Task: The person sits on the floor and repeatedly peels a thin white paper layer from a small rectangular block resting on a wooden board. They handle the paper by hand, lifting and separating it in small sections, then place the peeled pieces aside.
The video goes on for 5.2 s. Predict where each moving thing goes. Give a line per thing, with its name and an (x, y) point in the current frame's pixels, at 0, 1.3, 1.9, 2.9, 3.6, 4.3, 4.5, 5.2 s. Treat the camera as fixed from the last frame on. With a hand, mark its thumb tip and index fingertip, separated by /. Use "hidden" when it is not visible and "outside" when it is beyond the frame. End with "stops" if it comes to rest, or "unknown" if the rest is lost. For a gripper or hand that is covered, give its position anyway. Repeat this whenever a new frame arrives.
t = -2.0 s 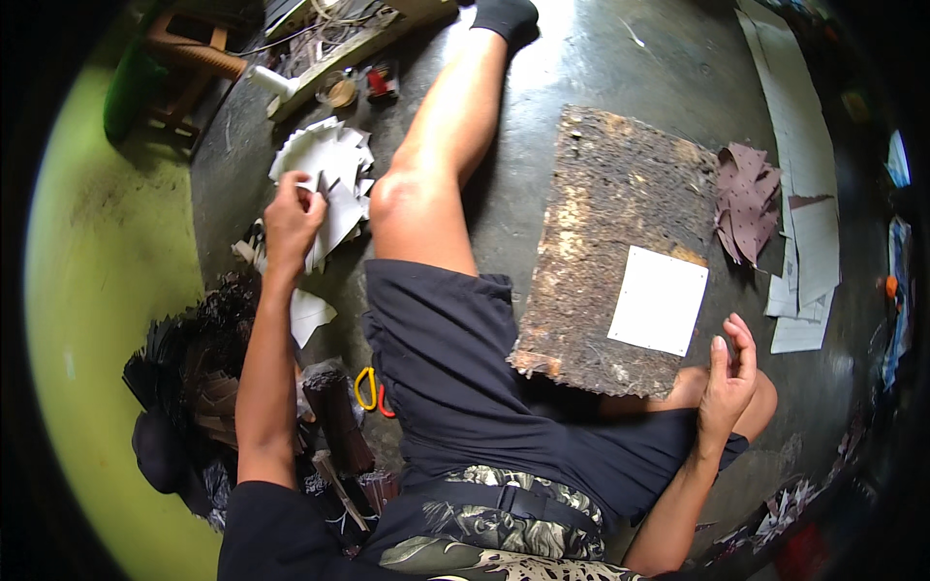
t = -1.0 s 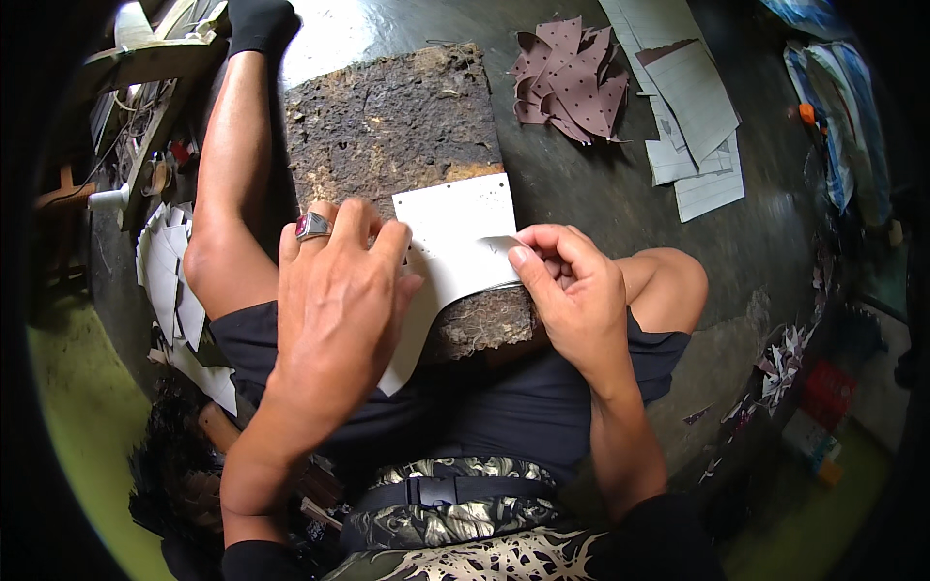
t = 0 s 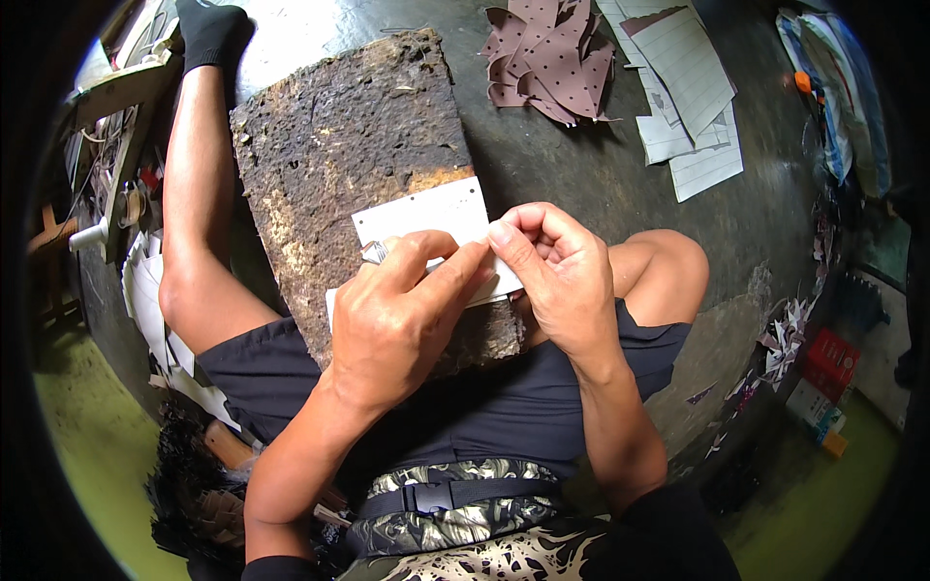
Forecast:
mauve dotted fabric piece with white backing: (491, 282) (491, 281) (457, 334) (497, 316) (509, 308) (421, 313) (424, 393) (319, 316)
left hand: (475, 278)/(484, 244) (462, 287)/(473, 256) (462, 292)/(470, 261) (460, 287)/(469, 259) (482, 273)/(484, 247) (371, 267)/(397, 244) (414, 350)/(408, 327) (470, 275)/(460, 217)
right hand: (495, 229)/(489, 233) (496, 214)/(495, 231) (505, 200)/(505, 217) (508, 192)/(520, 201) (523, 210)/(523, 194) (515, 343)/(487, 296) (487, 346)/(471, 264) (491, 234)/(489, 205)

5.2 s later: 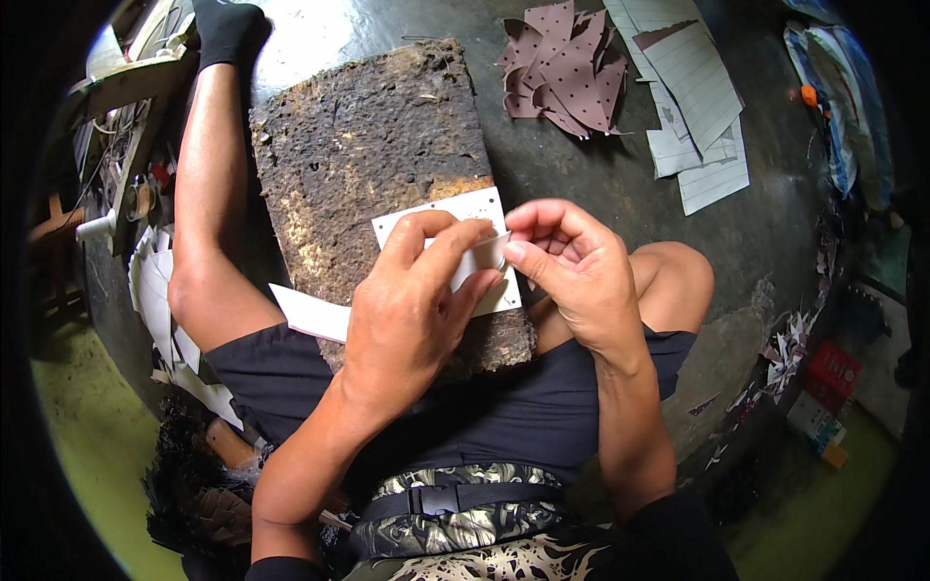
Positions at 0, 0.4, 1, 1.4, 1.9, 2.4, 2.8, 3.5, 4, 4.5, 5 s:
mauve dotted fabric piece with white backing: (334, 318) (332, 317) (323, 314) (321, 311) (321, 310) (323, 306) (326, 300) (483, 307) (488, 302) (495, 301) (500, 301)
left hand: (485, 283)/(478, 225) (487, 276)/(489, 235) (482, 277)/(495, 242) (480, 280)/(495, 243) (479, 273)/(487, 248) (484, 270)/(487, 248) (492, 270)/(492, 247) (482, 276)/(486, 250) stops
right hand: (506, 243)/(505, 214) (507, 247)/(503, 227) (512, 233)/(503, 230) (508, 229)/(500, 233) (512, 221)/(500, 237) (512, 220)/(497, 237) (513, 221)/(502, 235) (510, 220)/(504, 238) (503, 226)/(501, 244) (508, 223)/(508, 239) (508, 223)/(515, 231)

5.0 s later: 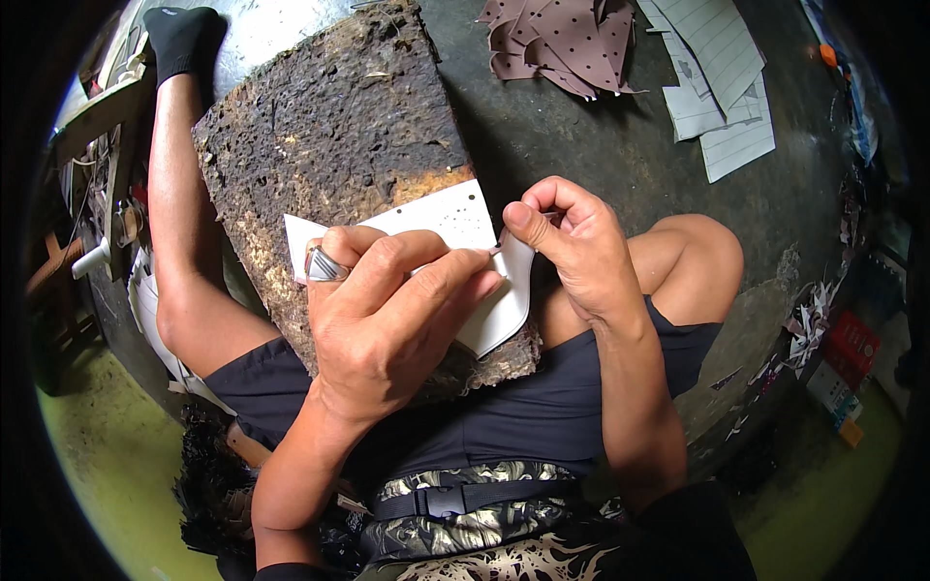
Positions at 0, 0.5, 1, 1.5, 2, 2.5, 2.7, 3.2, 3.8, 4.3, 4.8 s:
mauve dotted fabric piece with white backing: (497, 305) (506, 296) (510, 285) (534, 256) (530, 263) (531, 249) (528, 249) (525, 249) (525, 246) (528, 243) (546, 225)
left hand: (474, 279)/(470, 261) (473, 284)/(468, 267) (471, 286)/(468, 271) (475, 286)/(473, 266) (460, 292)/(471, 265) (448, 294)/(469, 263) (447, 291)/(468, 261) (454, 289)/(464, 257) (465, 285)/(464, 258) (472, 280)/(470, 253) (487, 265)/(491, 239)
right hand: (503, 210)/(513, 216) (502, 198)/(520, 207) (507, 188)/(527, 192) (501, 225)/(579, 140) (494, 220)/(557, 136) (494, 214)/(540, 124) (496, 210)/(535, 123) (495, 209)/(529, 127) (507, 208)/(535, 133) (524, 198)/(555, 132) (559, 185)/(600, 128)

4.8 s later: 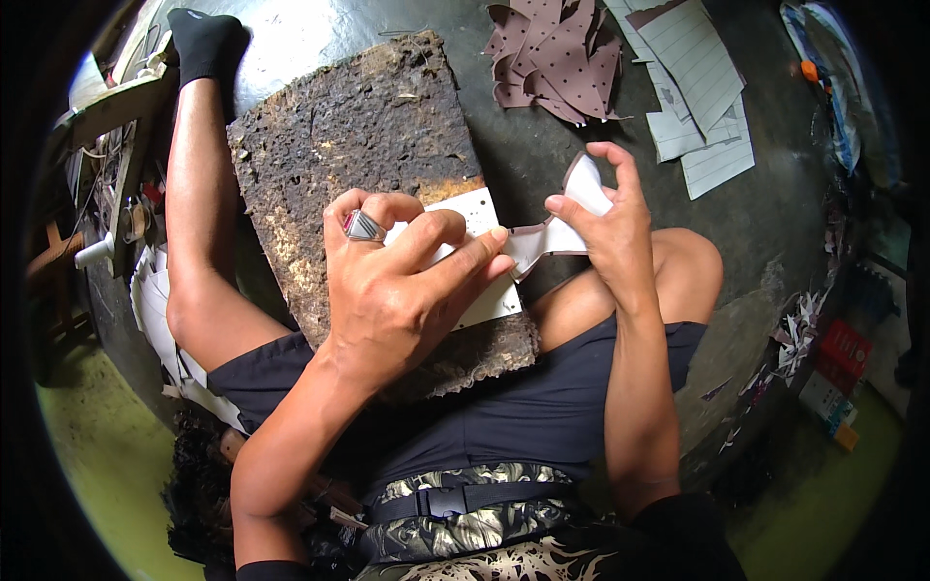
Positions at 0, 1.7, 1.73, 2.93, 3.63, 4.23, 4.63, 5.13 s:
mauve dotted fabric piece with white backing: (541, 238) hidden hidden (560, 67) stops
curved mauve fabric piece with white backing: hidden (175, 328) (174, 325) (512, 317) (521, 313) (518, 314) (511, 317) (516, 307)
left hand: (491, 266)/(495, 242) (170, 330)/(162, 337) (170, 331)/(162, 340) (483, 287)/(478, 245) (486, 287)/(487, 264) stops
right hand: (552, 202)/(589, 151) (550, 219)/(547, 175) (547, 218)/(543, 175) (510, 261)/(511, 252) (501, 240)/(501, 240) (499, 236)/(498, 246) (495, 231)/(506, 238) (500, 227)/(507, 239)

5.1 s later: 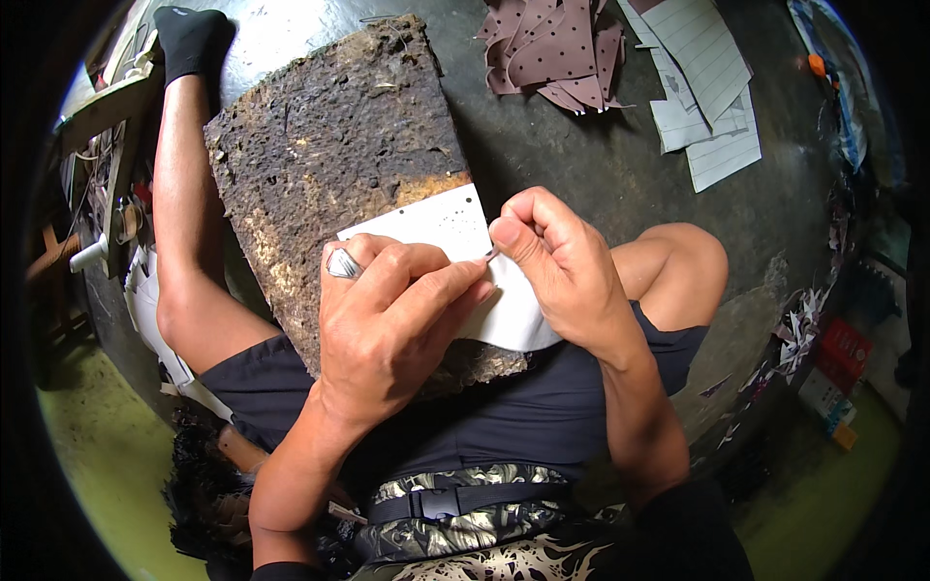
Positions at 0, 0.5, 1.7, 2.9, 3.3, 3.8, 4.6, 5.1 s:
curved mauve fabric piece with white backing: (509, 309) (511, 294) (513, 265) (608, 381) (340, 317) (375, 351) (313, 340) (312, 338)
left hand: (474, 294)/(473, 270) (471, 300)/(471, 274) (474, 304)/(475, 277) (567, 386)/(562, 324) (310, 348)/(312, 307) (443, 477)/(463, 442) (475, 287)/(475, 255) (465, 296)/(482, 252)
right hand: (492, 223)/(500, 236) (496, 212)/(509, 221) (513, 181)/(538, 186) (565, 348)/(585, 287) (461, 364)/(451, 286) (480, 302)/(484, 271) (504, 242)/(495, 235) (492, 227)/(487, 238)

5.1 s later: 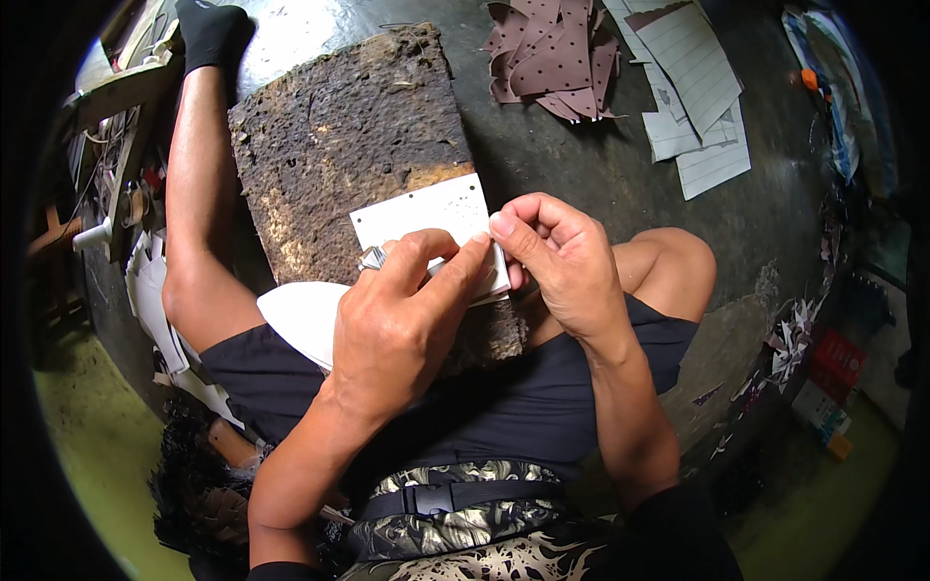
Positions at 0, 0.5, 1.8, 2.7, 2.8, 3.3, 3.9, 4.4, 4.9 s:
curved mauve fabric piece with white backing: (317, 315) (318, 314) (494, 265) (493, 277) (494, 276) (503, 270) (501, 283) (499, 293) (508, 286)
left hand: (465, 282)/(482, 240) (466, 282)/(486, 238) (465, 282)/(469, 256) (464, 288)/(468, 263) (460, 289)/(467, 262) (474, 282)/(479, 256) (468, 286)/(476, 262) stops
right hand: (492, 217)/(486, 230) (496, 210)/(487, 224) (496, 194)/(493, 211) (491, 178)/(510, 184) (491, 177)/(512, 183) (611, 189)/(576, 173) (498, 226)/(548, 162) (486, 235)/(542, 169) (495, 233)/(542, 171)

